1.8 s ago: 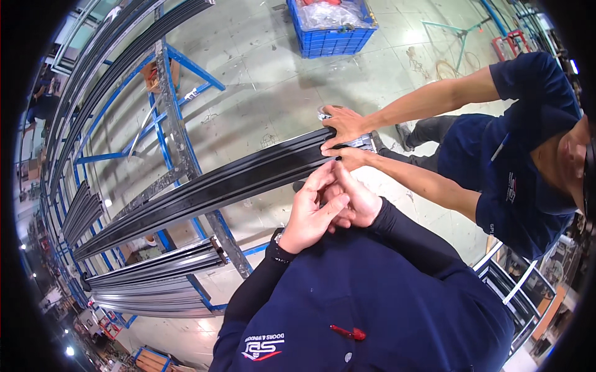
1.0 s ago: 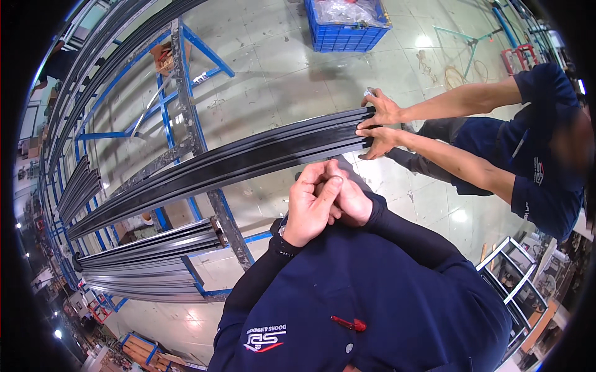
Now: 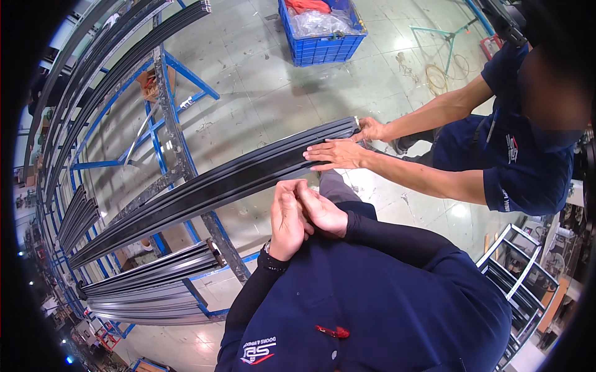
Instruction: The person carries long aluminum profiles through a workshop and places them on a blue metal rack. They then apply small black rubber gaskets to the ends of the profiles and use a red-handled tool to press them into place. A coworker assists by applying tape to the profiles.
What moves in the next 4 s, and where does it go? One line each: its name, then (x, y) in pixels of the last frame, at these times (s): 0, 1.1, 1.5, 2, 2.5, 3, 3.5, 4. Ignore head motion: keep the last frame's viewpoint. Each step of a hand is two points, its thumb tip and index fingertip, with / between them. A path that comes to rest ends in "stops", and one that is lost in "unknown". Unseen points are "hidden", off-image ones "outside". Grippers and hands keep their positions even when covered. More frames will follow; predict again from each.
left hand: (294, 190)/(301, 185) (293, 184)/(301, 193) (298, 185)/(304, 193) (312, 193)/(314, 193) (371, 203)/(369, 201) (355, 265)/(356, 260) (296, 366)/(298, 359) outside
right hand: (297, 185)/(292, 209) (283, 191)/(272, 185) (286, 188)/(274, 180) (307, 194)/(295, 201) (358, 197)/(345, 208) (347, 254)/(342, 263) (292, 367)/(303, 363) outside

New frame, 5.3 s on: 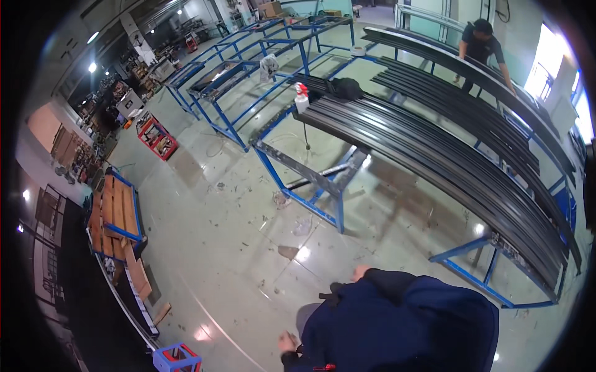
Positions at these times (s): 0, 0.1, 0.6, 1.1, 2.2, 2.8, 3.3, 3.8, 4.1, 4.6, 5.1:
long dark aluminum profile: hidden hidden hidden hidden (440, 65) (440, 65) (440, 65) (427, 63) (432, 58) (425, 51) (424, 40)
left hand: (283, 329)/(284, 331) (285, 329)/(283, 329) (190, 239)/(190, 243) (203, 174)/(204, 181) (285, 70)/(284, 73) (319, 44)/(318, 47) (334, 39)/(334, 42) (355, 38)/(354, 39) (377, 32)/(375, 33) (386, 38)/(385, 39) (387, 40)/(385, 41)
right hand: (355, 283)/(361, 280) (303, 258)/(309, 256) (269, 213)/(278, 217) (222, 130)/(226, 134) (290, 52)/(290, 55) (321, 37)/(321, 40) (358, 22)/(360, 25) (385, 35)/(388, 39) (390, 35)/(394, 38) stops

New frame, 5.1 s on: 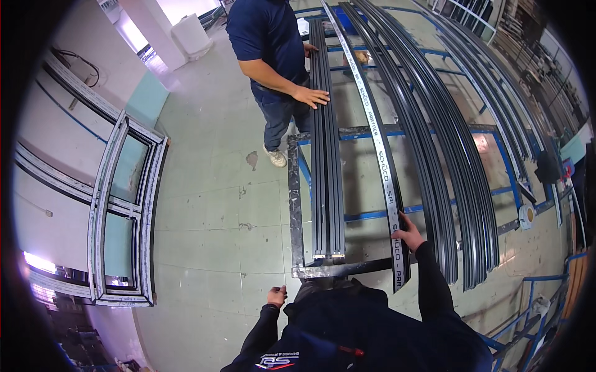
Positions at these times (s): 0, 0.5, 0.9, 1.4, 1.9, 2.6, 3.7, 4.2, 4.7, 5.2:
long dark aluminum profile: (372, 126) (374, 126) (371, 126) (361, 127) (287, 157) (287, 157) (287, 157) (327, 134) (332, 149) (354, 163)
left hand: (284, 285)/(283, 289) (283, 283)/(283, 287) (282, 285)/(280, 289) (276, 286)/(275, 290) (254, 279)/(253, 283) (258, 250)/(257, 253) (251, 261)/(250, 264) (264, 257)/(262, 261) (257, 272)/(257, 278) (246, 259)/(245, 260)
right hand: (394, 236)/(399, 214) (392, 237)/(398, 213) (380, 239)/(396, 214) (373, 240)/(391, 215) (340, 237)/(365, 219) (348, 233)/(371, 215) (395, 233)/(423, 225) (380, 277)/(406, 276) (380, 273)/(410, 272) (375, 273)/(409, 272)

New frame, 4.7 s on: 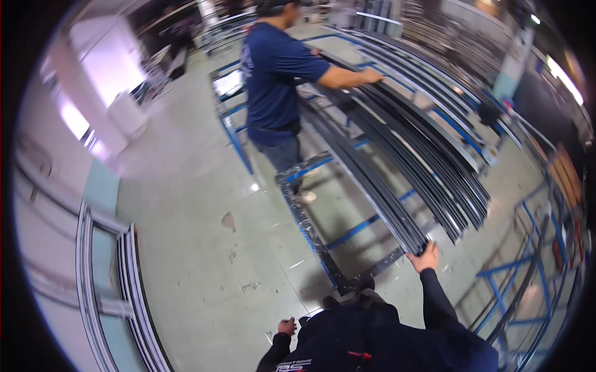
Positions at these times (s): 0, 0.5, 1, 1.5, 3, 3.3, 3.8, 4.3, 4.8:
long dark aluminum profile: (349, 158) (374, 161) (386, 162) (389, 161) (354, 146) (343, 152) (348, 149) (392, 164) (340, 160)
left hand: (293, 316)/(295, 322) (277, 309)/(275, 311) (291, 307)/(288, 310) (319, 294)/(317, 297) (322, 313)/(320, 318) (293, 311)/(292, 315) (327, 255)/(325, 257) (407, 259)/(372, 246) (392, 277)/(370, 269)
right hand: (409, 256)/(432, 242) (406, 257)/(431, 242) (406, 258)/(430, 243) (415, 252)/(423, 248) (400, 265)/(401, 261) (400, 266)/(401, 265) (415, 275)/(426, 270) (429, 301)/(442, 295) (460, 318)/(454, 301)

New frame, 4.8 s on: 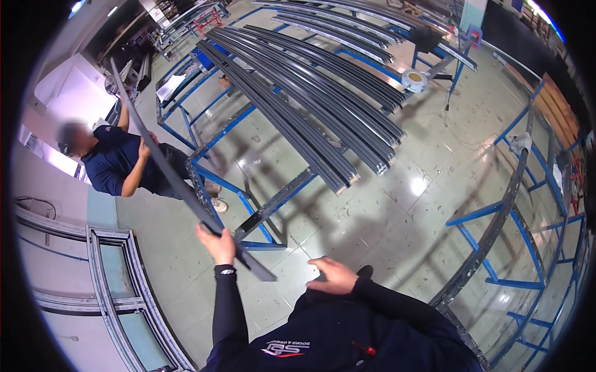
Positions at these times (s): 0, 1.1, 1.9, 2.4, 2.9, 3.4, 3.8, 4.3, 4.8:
long dark aluminum profile with white label film: (298, 91) (298, 84) (294, 95) (290, 99) (290, 96) (289, 98) (292, 101) (290, 43) (290, 43)
left hand: (225, 231)/(198, 223) (379, 172)/(381, 178) (364, 179)/(371, 178) (354, 191)/(364, 188) (355, 192)/(364, 187) (361, 187)/(365, 195) (363, 185)/(365, 198) (325, 203)/(331, 217) (318, 202)/(334, 205)
right hand: (312, 283)/(314, 261) (390, 155)/(391, 151) (375, 149)/(374, 144) (377, 156)/(375, 161) (379, 156)/(380, 157) (387, 140)/(387, 142) stops

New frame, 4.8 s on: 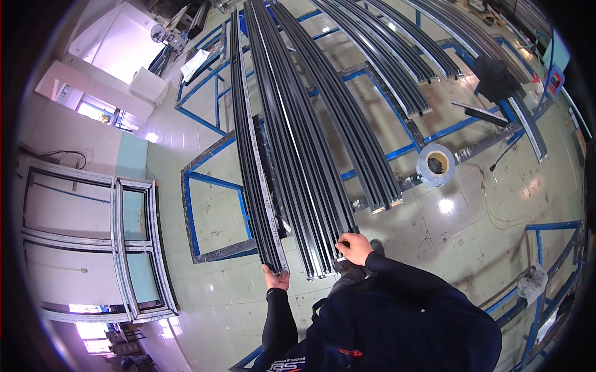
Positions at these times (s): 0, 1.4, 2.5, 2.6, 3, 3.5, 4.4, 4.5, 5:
long dark grooved aluminum profile: (248, 144) (313, 27) stops
long black aluminum track profile: hidden (445, 29) (445, 29) (445, 29) (460, 37) (457, 38) (511, 96) (516, 102) (480, 44)
black cloth: (495, 79) (495, 79) (495, 79) (495, 77) (493, 77) (492, 77) (480, 78) (484, 86) (483, 91)
left hand: (260, 264)/(277, 268) (444, 210)/(438, 195) (503, 94)/(489, 78) (501, 88)/(488, 70) (497, 83)/(488, 71) (494, 82)/(485, 72) (495, 92)/(487, 83) (499, 95)/(491, 86) (487, 84)/(476, 90)
right hand: (338, 245)/(342, 243) (381, 274)/(384, 260) (539, 175)/(537, 179) (537, 164)/(538, 166) (535, 151)/(544, 148) (529, 147)/(535, 154) (525, 140)/(531, 139) (525, 143)/(532, 141) (529, 147)/(533, 153)

